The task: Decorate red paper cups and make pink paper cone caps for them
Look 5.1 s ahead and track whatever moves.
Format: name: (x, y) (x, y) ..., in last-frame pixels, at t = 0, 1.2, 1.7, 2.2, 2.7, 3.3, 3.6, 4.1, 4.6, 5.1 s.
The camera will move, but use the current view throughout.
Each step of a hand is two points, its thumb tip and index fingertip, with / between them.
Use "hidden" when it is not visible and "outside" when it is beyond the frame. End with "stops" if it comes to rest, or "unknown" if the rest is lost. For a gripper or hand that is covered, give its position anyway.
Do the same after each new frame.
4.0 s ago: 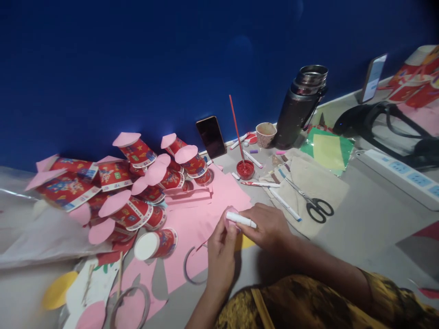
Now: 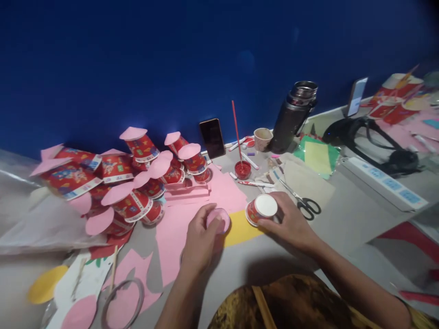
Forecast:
white glue stick: hidden (281, 195) (262, 214) (266, 203) (266, 216) (267, 224) (266, 214) (271, 213) (274, 206) (276, 222)
pink paper cone cap: (218, 221) (221, 212) stops
red patterned paper cup: (260, 211) (247, 230) (243, 236) (245, 238) (249, 242) (253, 245) (255, 246) (259, 248) (250, 242) (242, 234)
left hand: (219, 214)/(213, 205) (253, 234)/(247, 214) (255, 253)/(254, 218) (256, 251)/(250, 219) (263, 254)/(253, 220) (264, 256)/(261, 226) (252, 256)/(256, 230) (255, 262)/(262, 232) (255, 246)/(252, 218) (252, 240)/(240, 215)
right hand: (258, 219)/(259, 202) (281, 200)/(277, 196) (257, 219)/(255, 215) (263, 202)/(264, 205) (263, 219)/(261, 218) (262, 225)/(256, 227) (260, 221)/(262, 223) (267, 223)/(265, 223) (267, 201)/(269, 205) (271, 220)/(269, 222)

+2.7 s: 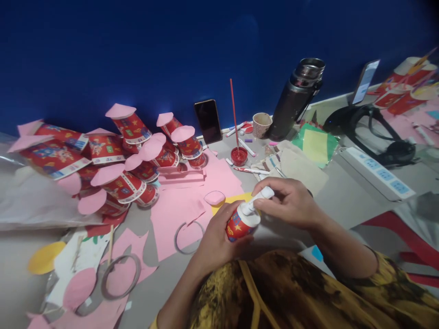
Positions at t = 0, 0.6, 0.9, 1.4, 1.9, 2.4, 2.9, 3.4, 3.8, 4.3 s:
white glue stick: (258, 199) (258, 207) (258, 198) (262, 198) (266, 192) (268, 206) (276, 181) (264, 210) (255, 205) (286, 177)
red patterned paper cup: (241, 224) (244, 227) (246, 228) (250, 230) (241, 224) (235, 217) (220, 219) (229, 217) (237, 222) (185, 201)
left hand: (253, 235)/(246, 205) (254, 237)/(253, 210) (243, 237)/(249, 214) (245, 242)/(254, 216) (246, 228)/(244, 202) (244, 222)/(234, 200) (232, 225)/(220, 199) (233, 226)/(230, 199) (240, 231)/(240, 203) (197, 199)/(180, 190)
right hand: (255, 203)/(253, 202) (254, 209)/(248, 210) (253, 204)/(254, 207) (259, 207)/(257, 207) (260, 187)/(262, 190) (264, 204)/(261, 206) (276, 184)/(276, 181) (262, 208)/(260, 208) (256, 202)/(253, 200) (289, 181)/(287, 178)

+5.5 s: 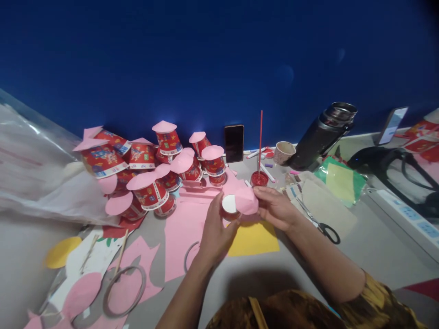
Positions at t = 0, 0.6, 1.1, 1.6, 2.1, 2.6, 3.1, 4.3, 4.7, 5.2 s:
pink paper cone cap: (246, 201) (236, 206) (232, 205) (230, 200) (233, 200) (232, 200) (235, 200) stops
red patterned paper cup: (230, 209) (231, 220) stops
left hand: (236, 217)/(225, 194) (229, 206)/(225, 219) (225, 202)/(221, 214) (221, 197)/(219, 212) (223, 198)/(222, 211) (222, 199)/(219, 190) (225, 203)/(228, 193) (241, 211)/(245, 196) (241, 209)/(238, 189) (239, 212)/(234, 191)
right hand: (253, 190)/(251, 195) (240, 193)/(243, 203) (235, 192)/(238, 196) (231, 209)/(230, 193) (232, 211)/(231, 186) (230, 210)/(228, 190) (231, 208)/(230, 186) (251, 202)/(246, 199) (247, 198)/(248, 201) (240, 195)/(245, 204)

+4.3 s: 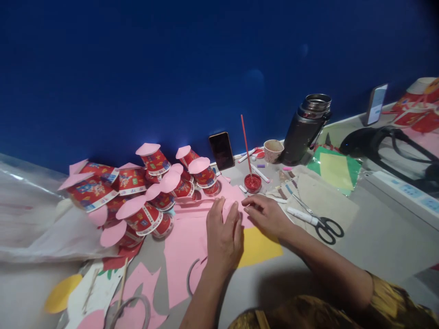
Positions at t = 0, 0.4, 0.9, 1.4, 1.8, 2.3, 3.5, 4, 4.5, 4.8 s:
pink paper cone cap: (232, 208) (232, 209) (229, 211) (226, 214) (226, 215) stops
left hand: (236, 219)/(238, 204) (236, 217)/(228, 199) (234, 221)/(225, 201) (213, 203)/(214, 218) (218, 203)/(214, 219) (220, 205)/(216, 218) (220, 206)/(216, 220) (218, 208)/(215, 210) (217, 208)/(217, 205) (218, 209)/(215, 204)
right hand: (246, 208)/(241, 206) (240, 205)/(243, 208) (231, 204)/(240, 212) (230, 205)/(240, 211) (230, 206)/(240, 212) (231, 206)/(239, 214) (233, 210)/(239, 215) stops

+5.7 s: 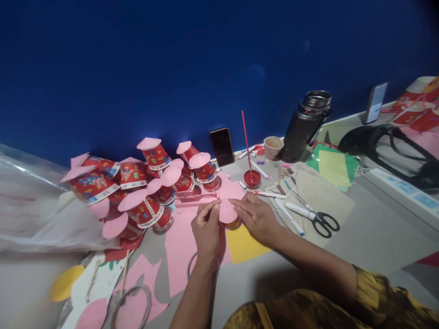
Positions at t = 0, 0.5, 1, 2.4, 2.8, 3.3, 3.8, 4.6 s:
right hand: (236, 208)/(227, 201) (236, 208)/(227, 201) (236, 208)/(228, 202) (230, 218)/(228, 203) (232, 217)/(228, 202) (229, 217)/(226, 197) (230, 215)/(227, 194) (226, 221)/(224, 201)

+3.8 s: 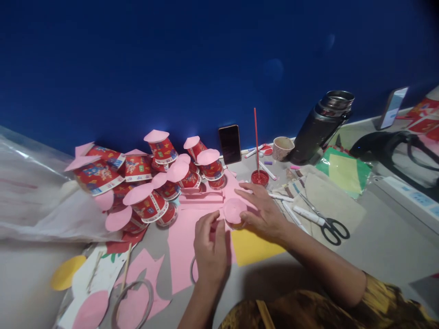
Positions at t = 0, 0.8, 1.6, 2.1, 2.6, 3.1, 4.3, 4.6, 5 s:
left hand: (220, 220)/(222, 216) (232, 212)/(225, 226) (232, 213)/(224, 226) (232, 205)/(222, 221) unknown
right hand: (238, 214)/(234, 193) (233, 221)/(231, 199) (233, 220)/(231, 199) (231, 219)/(230, 200) (237, 214)/(236, 194) (240, 215)/(237, 201) (242, 211)/(236, 200) (244, 207)/(237, 195) (237, 211)/(232, 198)

